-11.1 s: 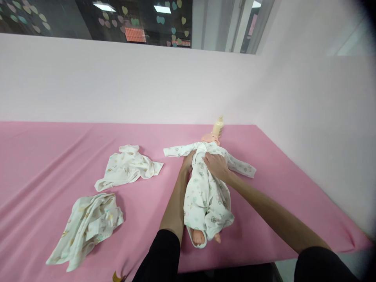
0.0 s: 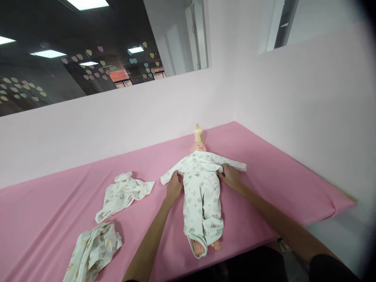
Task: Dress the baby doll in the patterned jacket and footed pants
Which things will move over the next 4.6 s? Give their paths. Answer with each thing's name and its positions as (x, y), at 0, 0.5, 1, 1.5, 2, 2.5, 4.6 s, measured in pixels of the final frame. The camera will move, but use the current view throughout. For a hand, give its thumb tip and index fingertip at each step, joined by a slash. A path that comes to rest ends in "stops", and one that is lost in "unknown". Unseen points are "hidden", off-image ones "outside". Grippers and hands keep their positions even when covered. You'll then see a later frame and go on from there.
white patterned baby jacket: (200, 161) (201, 165) (201, 168) stops
left hand: (182, 179)/(181, 175) (177, 177)/(181, 175) (184, 191)/(185, 194) (182, 182)/(183, 178) (182, 180)/(182, 183) (185, 182)/(183, 178) (180, 175)/(183, 177)
right hand: (220, 171)/(221, 171) (224, 169)/(222, 171) (225, 181)/(226, 184) (221, 175)/(220, 177) (218, 173)/(217, 177) (223, 178)/(222, 179) unknown

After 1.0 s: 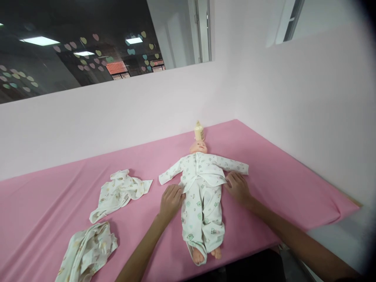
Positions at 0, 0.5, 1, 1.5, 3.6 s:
left hand: (183, 192)/(184, 196) (182, 183)/(182, 178) (181, 180)/(181, 183) (185, 182)/(182, 178) (179, 175)/(183, 177)
right hand: (226, 182)/(227, 186) (222, 176)/(221, 178) (219, 174)/(218, 178) (223, 179)/(222, 179) unknown

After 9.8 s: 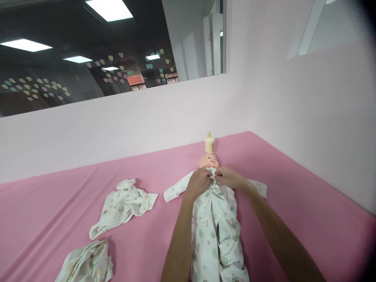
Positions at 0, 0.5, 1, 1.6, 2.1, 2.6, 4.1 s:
white patterned baby jacket: (213, 185) (212, 185) (208, 187) (211, 189) (211, 190) (234, 180) (186, 194)
left hand: (208, 179)/(213, 180) (207, 175)/(205, 178) (207, 177)/(207, 180) (207, 188)/(208, 186) (206, 186)/(203, 192) (172, 178)/(172, 182) (174, 186)/(174, 186)
right hand: (218, 178)/(222, 181) (218, 176)/(221, 179) (215, 189)/(214, 191) (214, 185)/(217, 188) (215, 185)/(218, 189) (253, 170)/(256, 174) (200, 178)/(196, 172)

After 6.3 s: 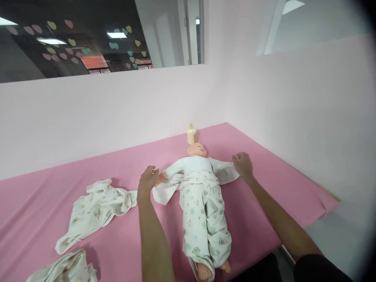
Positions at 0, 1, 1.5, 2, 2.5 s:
white patterned baby jacket: (222, 171) (226, 169) (229, 172) (237, 170) (235, 172)
left hand: (159, 169)/(157, 167) (210, 169)/(213, 165) (224, 167)/(228, 165) (228, 167)/(224, 163) (229, 165)/(226, 162)
right hand: (231, 157)/(232, 159) (257, 156)/(255, 159) (236, 164)/(238, 167) (256, 160)/(253, 164) (255, 162)/(252, 165)

